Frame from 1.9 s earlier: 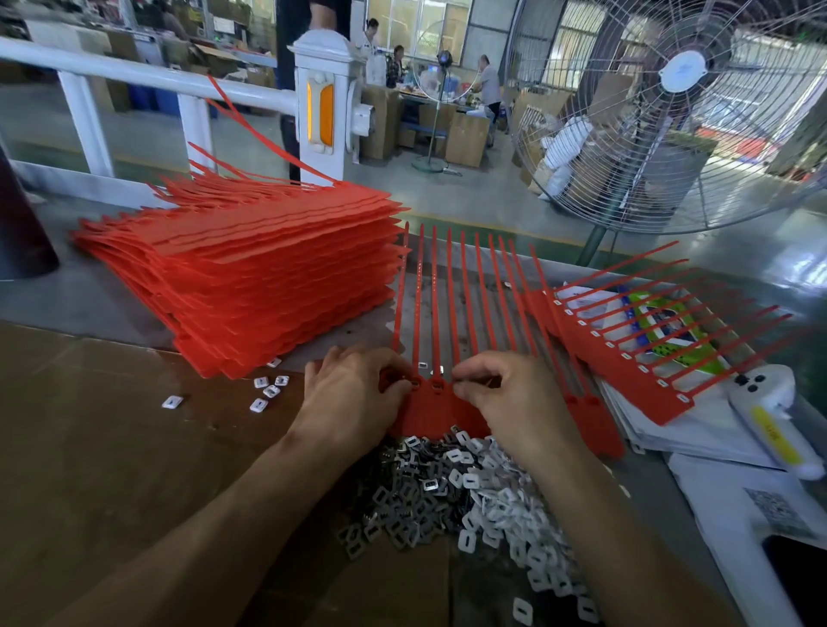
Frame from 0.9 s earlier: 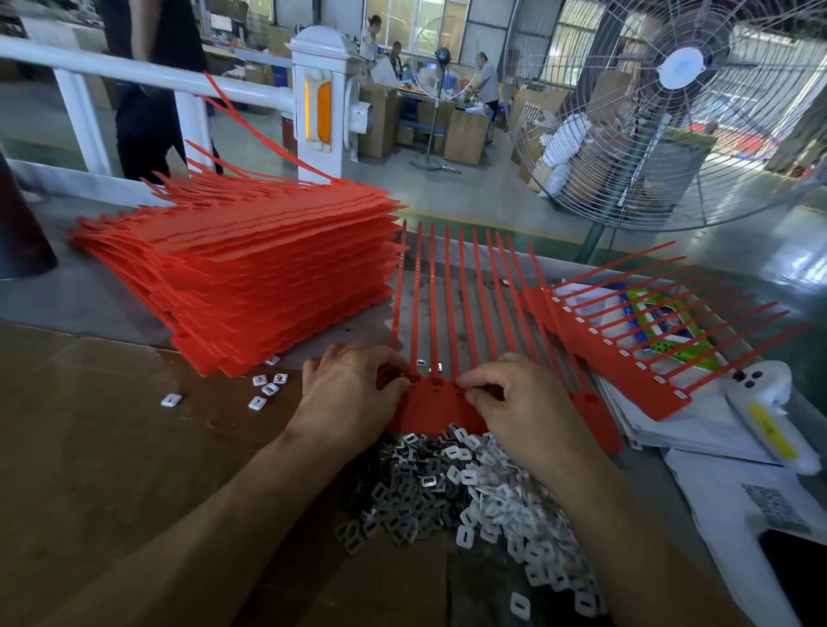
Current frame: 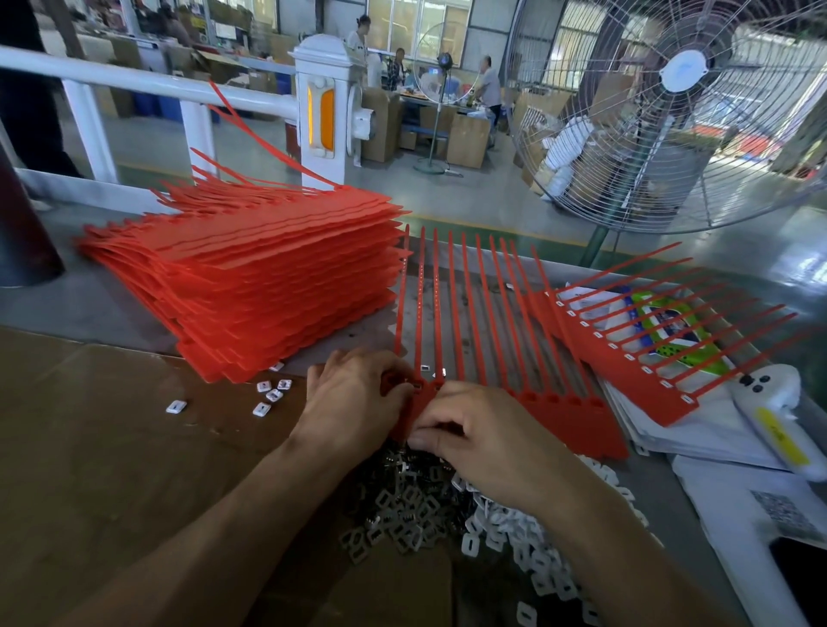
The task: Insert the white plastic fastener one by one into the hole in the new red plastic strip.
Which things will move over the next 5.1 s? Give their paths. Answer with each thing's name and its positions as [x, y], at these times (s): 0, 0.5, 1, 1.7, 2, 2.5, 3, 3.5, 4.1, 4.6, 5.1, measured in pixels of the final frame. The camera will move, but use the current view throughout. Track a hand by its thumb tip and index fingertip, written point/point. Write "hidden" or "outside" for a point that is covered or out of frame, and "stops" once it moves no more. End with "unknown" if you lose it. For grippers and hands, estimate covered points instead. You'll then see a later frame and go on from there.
small metal clip: hidden [407, 448] [410, 445] [504, 377] [488, 384] [481, 388] [479, 388] [480, 389] [479, 389] [480, 390] hidden
right hand: [404, 440]/[405, 440] [407, 444]/[415, 446] [412, 433]/[416, 438] [511, 369]/[502, 373] [493, 379]/[486, 381] [483, 383]/[479, 386] [494, 388]/[477, 380] [483, 389]/[477, 388] [480, 384]/[478, 388] [495, 390]/[478, 385] [437, 438]/[438, 433]

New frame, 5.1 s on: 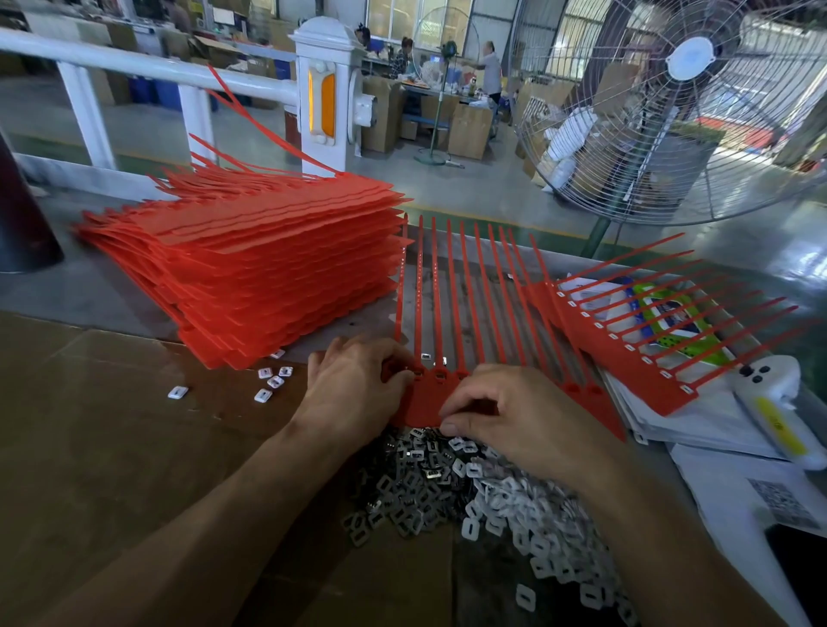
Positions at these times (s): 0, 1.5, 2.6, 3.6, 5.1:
small metal clip: hidden [455, 402] [503, 382] hidden hidden
right hand: [437, 425]/[439, 420] [459, 393]/[455, 401] [506, 371]/[506, 379] [459, 397]/[457, 398] [441, 425]/[447, 419]

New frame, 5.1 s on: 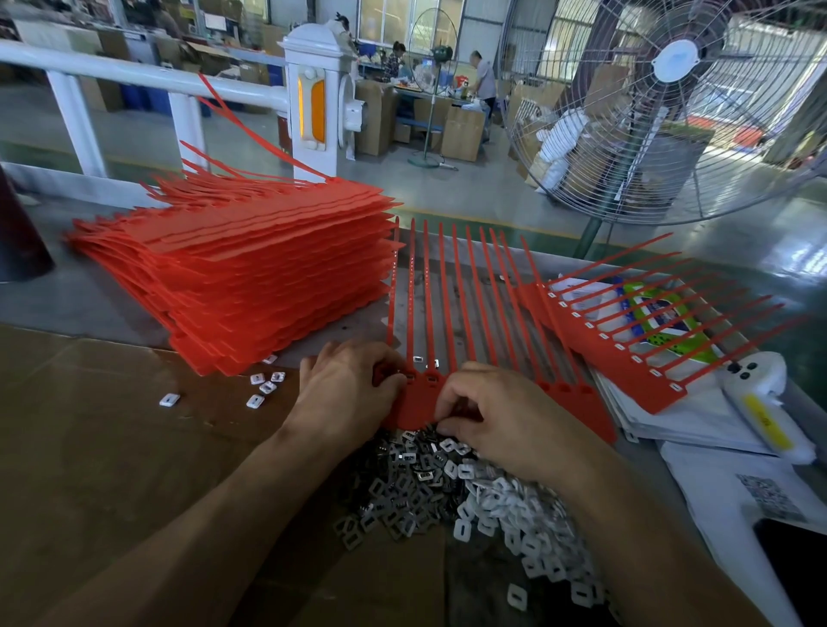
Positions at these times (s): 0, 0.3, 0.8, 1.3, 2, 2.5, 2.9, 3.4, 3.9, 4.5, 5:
small metal clip: [434, 425] [434, 425] [515, 369] [514, 378] [515, 379] [520, 380] [518, 381] hidden hidden hidden hidden
small metal clip: hidden hidden hidden hidden hidden hidden hidden hidden [431, 420] [540, 382] [539, 387]
right hand: [434, 427]/[439, 421] [438, 426]/[442, 421] [519, 370]/[514, 363] [515, 374]/[514, 370] [514, 378]/[512, 376] [524, 372]/[522, 371] [524, 372]/[521, 374] [433, 423]/[421, 411] [432, 417]/[434, 411] [549, 377]/[542, 376] [540, 375]/[539, 380]

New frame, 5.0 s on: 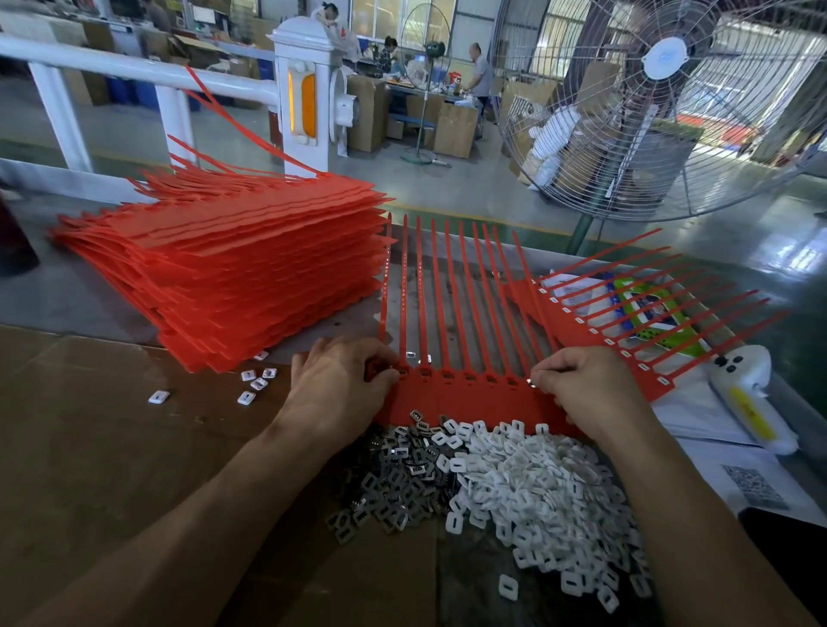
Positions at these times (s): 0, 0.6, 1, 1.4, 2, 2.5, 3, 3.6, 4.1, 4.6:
right hand: [531, 370]/[530, 374] [530, 370]/[529, 371] [535, 370]/[532, 373] [536, 376]/[530, 384] [532, 376]/[533, 381] [537, 377]/[533, 378] [532, 379]/[535, 377] [462, 390]/[463, 391] [408, 414]/[402, 409] [408, 414]/[412, 410]

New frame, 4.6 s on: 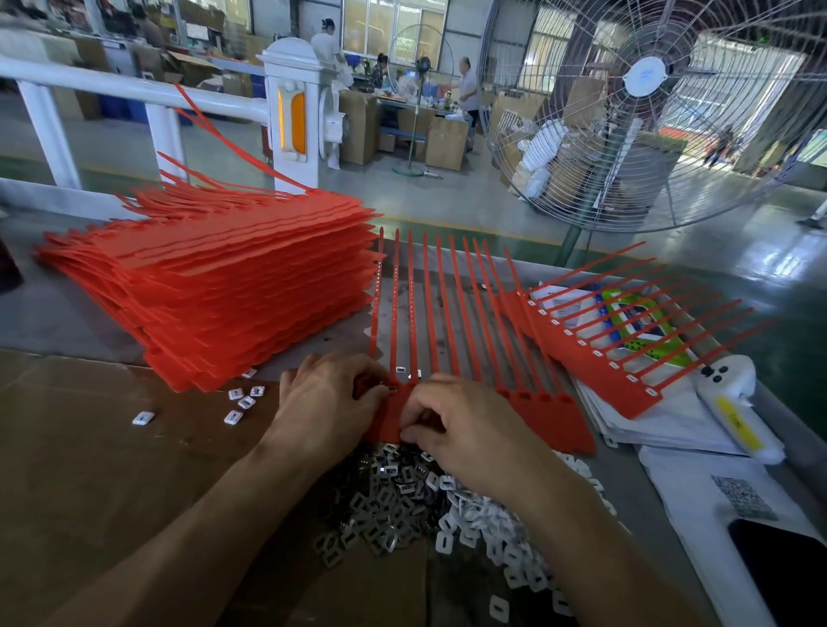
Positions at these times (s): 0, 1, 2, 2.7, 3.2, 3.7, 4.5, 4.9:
right hand: [398, 431]/[402, 426] [402, 431]/[400, 427] [423, 403]/[407, 396] [545, 385]/[537, 378] [547, 388]/[538, 382] [568, 395]/[549, 383] [571, 395]/[548, 388] [488, 411]/[476, 404]

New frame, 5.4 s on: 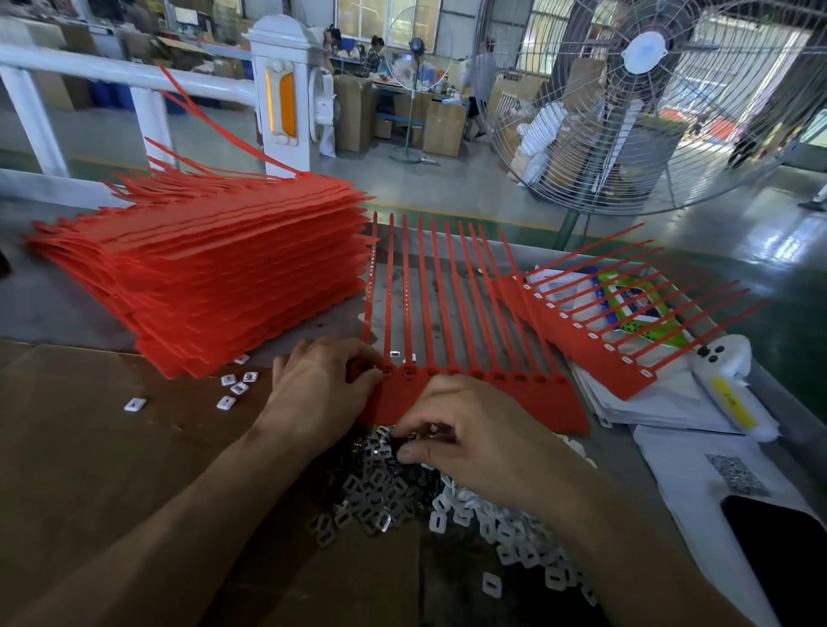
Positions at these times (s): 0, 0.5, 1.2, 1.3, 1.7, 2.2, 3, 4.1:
small metal clip: hidden hidden [412, 399] [432, 379] [581, 361] [564, 377] [556, 378] hidden
right hand: [392, 451]/[388, 431] [406, 423]/[401, 424] [413, 400]/[412, 404] [435, 382]/[432, 382] [589, 354]/[582, 361] [568, 362]/[563, 369] [559, 367]/[562, 374] [473, 463]/[481, 456]

